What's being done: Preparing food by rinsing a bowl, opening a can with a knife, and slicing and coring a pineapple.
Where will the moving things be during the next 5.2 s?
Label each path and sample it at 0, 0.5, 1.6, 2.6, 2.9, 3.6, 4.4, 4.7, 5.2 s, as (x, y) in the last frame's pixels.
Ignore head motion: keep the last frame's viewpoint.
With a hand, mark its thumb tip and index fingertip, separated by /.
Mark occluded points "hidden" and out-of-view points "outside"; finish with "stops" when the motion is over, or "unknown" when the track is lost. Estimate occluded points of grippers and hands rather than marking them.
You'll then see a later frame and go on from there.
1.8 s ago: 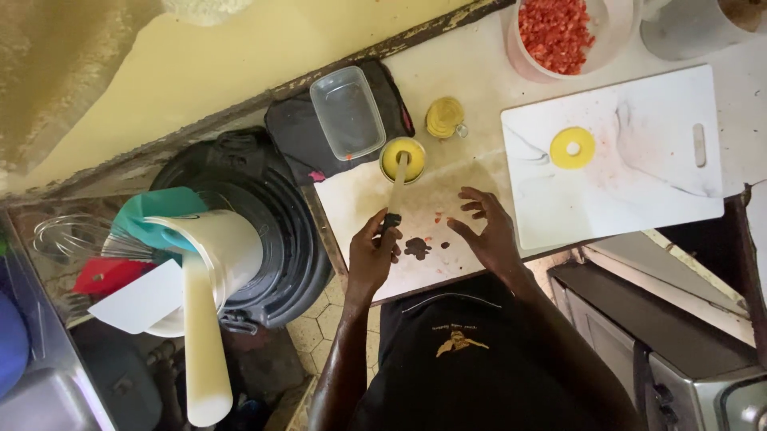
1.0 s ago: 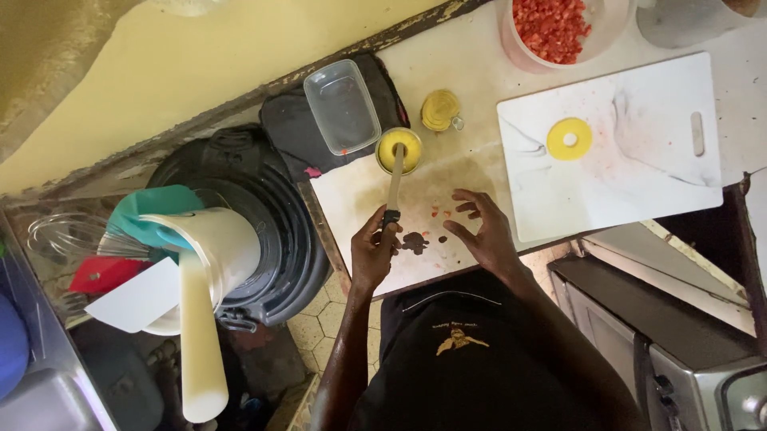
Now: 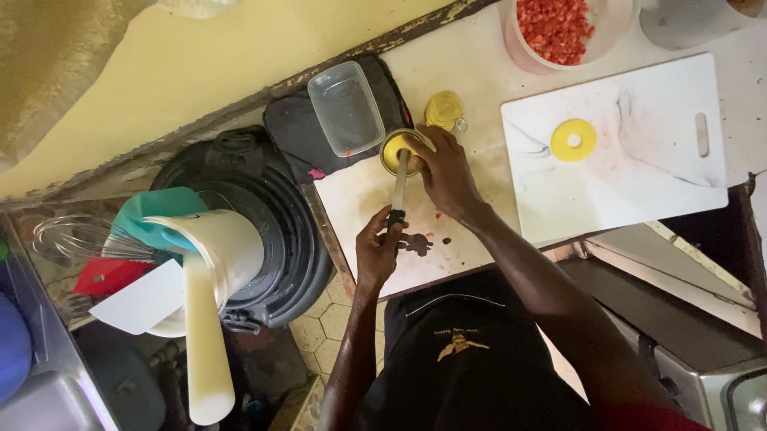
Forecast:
black-handled knife: (398, 199) (400, 203) (539, 171) (501, 177) (423, 203) (396, 195) (395, 195) (398, 204) (425, 207)
pineapple ring: (401, 152) (410, 158) (620, 122) (629, 118) stops
pineapple ring: hidden hidden (403, 154) (403, 154) (403, 154) (403, 154) (406, 149) (407, 150) (446, 148)
left hand: (399, 225)/(392, 205) (395, 237)/(390, 214) (525, 203)/(522, 183) (503, 210)/(488, 190) (433, 236)/(418, 218) (387, 216)/(387, 206) (388, 220)/(386, 205) (391, 230)/(389, 213) (412, 236)/(411, 215)
right hand: (415, 158)/(401, 134) (423, 166)/(424, 144) (634, 121)/(637, 118) (554, 160)/(584, 119) (475, 174)/(482, 137) (415, 178)/(416, 139) (415, 167)/(417, 128) (413, 160)/(413, 134) (453, 151)/(458, 142)

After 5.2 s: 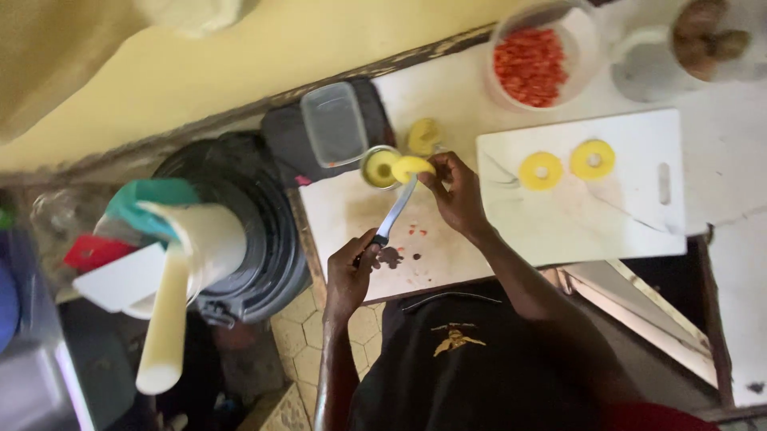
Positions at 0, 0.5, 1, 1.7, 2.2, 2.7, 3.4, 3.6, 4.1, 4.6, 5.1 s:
black-handled knife: (389, 220) (430, 215) (449, 207) (475, 178) stops
pineapple ring: (541, 171) (541, 171) (541, 171) (517, 160) (513, 154) stops
pineapple ring: (592, 160) (592, 160) (592, 160) (592, 160) (592, 160) (562, 153) (554, 145) (550, 147) (546, 149) (553, 148) (553, 148)
pineapple ring: (412, 169) (606, 165) (655, 145) (655, 145) (655, 145) (655, 145) (655, 145) (655, 145) (655, 145) (646, 152) (601, 145)
left hand: (374, 246)/(376, 227) (409, 241)/(415, 223) (433, 232)/(433, 214) (484, 204)/(460, 188) stops
right hand: (421, 172)/(428, 165) (600, 155)/(612, 159) (595, 162)/(642, 154) (510, 180)/(540, 148) (548, 171)/(606, 144) (539, 169)/(583, 138) (533, 163)/(576, 123) (532, 165)/(563, 120) (531, 167)/(548, 121) (597, 156)/(675, 134) (577, 159)/(622, 125)

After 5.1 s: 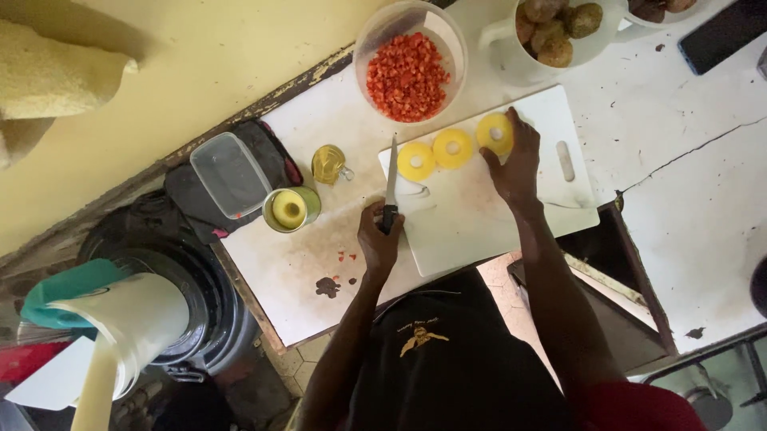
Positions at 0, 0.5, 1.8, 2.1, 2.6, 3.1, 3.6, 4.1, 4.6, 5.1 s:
black-handled knife: (392, 189) (385, 203) (279, 247) (282, 252) (287, 260) (283, 273) (278, 268) (280, 251) (278, 245) (286, 253)
left hand: (402, 216)/(382, 203) (391, 232)/(375, 218) (280, 274)/(273, 257) (281, 282)/(273, 264) (288, 291)/(279, 273) (281, 309)/(271, 289) (277, 296)/(270, 280) (281, 272)/(276, 259) (279, 267)/(273, 254) (288, 281)/(278, 265)
right hand: (482, 150)/(512, 110) (473, 153)/(514, 116) (296, 233)/(287, 183) (294, 231)/(284, 185) (297, 210)/(286, 201) (292, 219)/(294, 215) (306, 212)/(292, 198) (301, 216)/(289, 194) (301, 214)/(289, 190) (301, 206)/(283, 188)

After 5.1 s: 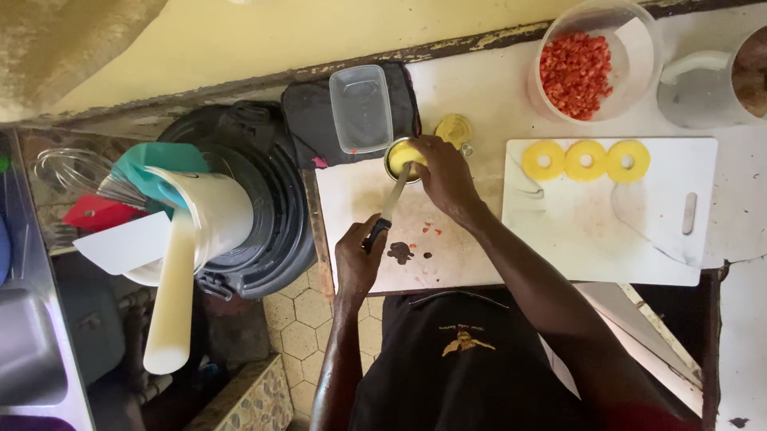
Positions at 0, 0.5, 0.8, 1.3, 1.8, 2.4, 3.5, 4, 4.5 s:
black-handled knife: (389, 206) (377, 220) (391, 216) (423, 212) (425, 215) (362, 211) (390, 189) (385, 208) (387, 214)
pineapple ring: (406, 157) (406, 166) (473, 175) (659, 168) (654, 168) (669, 164) stops
left hand: (382, 233)/(377, 215) (365, 252)/(362, 232) (375, 250)/(373, 229) (405, 245)/(403, 223) (410, 248)/(406, 227) (356, 247)/(351, 226) (385, 208)/(383, 194) (376, 232)/(374, 211) (374, 243)/(372, 223)
right hand: (415, 166)/(408, 143) (416, 166)/(416, 159) (488, 176)/(492, 168) (671, 173)/(672, 178) (652, 168)/(697, 160) (525, 200)/(544, 188) (400, 185)/(419, 142) (404, 179)/(416, 145) (416, 169)/(419, 160)

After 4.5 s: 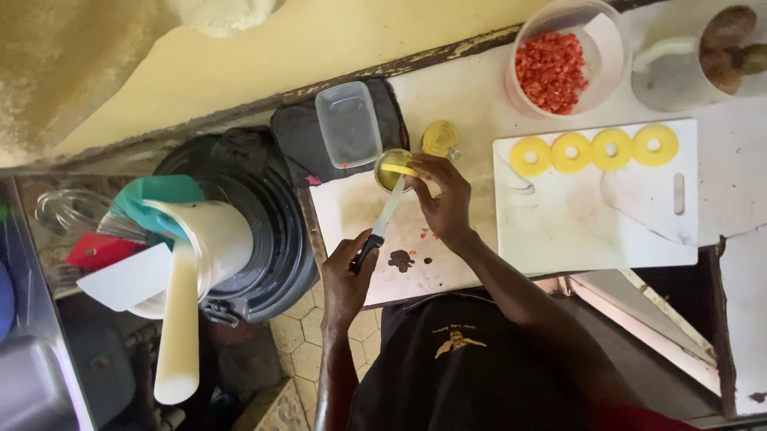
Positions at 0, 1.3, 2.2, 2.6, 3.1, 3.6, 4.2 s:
black-handled knife: (382, 221) (447, 210) (368, 221) (365, 210) (372, 208) (361, 223) (368, 225)
open pineapple can: (397, 171) (397, 171) (397, 171) (397, 171) (396, 181) (388, 198) (394, 189)
pineapple ring: (400, 170) (640, 187) (649, 188) stops
pineapple ring: hidden (393, 176) (393, 176) (393, 176) (393, 176) (384, 194) (395, 183)
left hand: (372, 251)/(369, 231) (433, 245)/(432, 225) (361, 255)/(353, 236) (360, 240)/(356, 222) (364, 224)/(364, 215) (352, 238)/(352, 226) (354, 249)/(353, 233)
right hand: (406, 175)/(408, 165) (651, 193)/(647, 193) (598, 189)/(648, 178) (411, 204)/(425, 168) (391, 208)/(399, 160) (389, 217)/(388, 175) (389, 213)/(398, 165)

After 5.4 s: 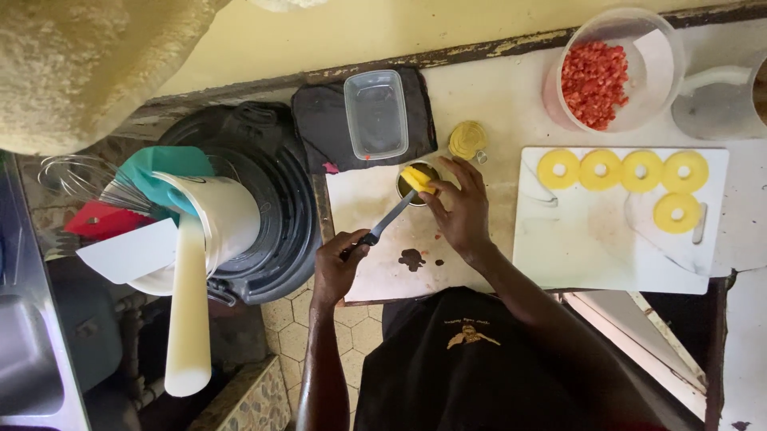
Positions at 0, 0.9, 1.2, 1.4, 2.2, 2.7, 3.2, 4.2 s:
black-handled knife: (385, 223) (380, 234) (377, 229) (381, 228) (373, 231) (377, 218) (396, 203) (400, 230)
open pineapple can: (419, 184) (419, 184) (419, 184) (419, 184) (419, 184) (419, 184) (418, 183) (442, 196)
pineapple ring: (418, 180) (418, 179) (488, 181) (567, 199) (622, 210) (631, 211) stops
pineapple ring: hidden hidden (418, 182) (418, 182) (418, 182) (418, 182) (418, 182) (440, 197)
left hand: (366, 246)/(367, 229) (364, 262)/(362, 245) (356, 263)/(356, 246) (361, 257)/(360, 240) (356, 263)/(356, 247) (360, 244)/(361, 228) (381, 220)/(381, 222) (384, 246)/(386, 237)
right hand: (420, 190)/(429, 184) (421, 182)/(428, 178) (498, 188)/(503, 183) (567, 206)/(573, 202) (628, 215)/(652, 221) (545, 214)/(571, 202) (394, 206)/(428, 152) (424, 214)/(450, 172)

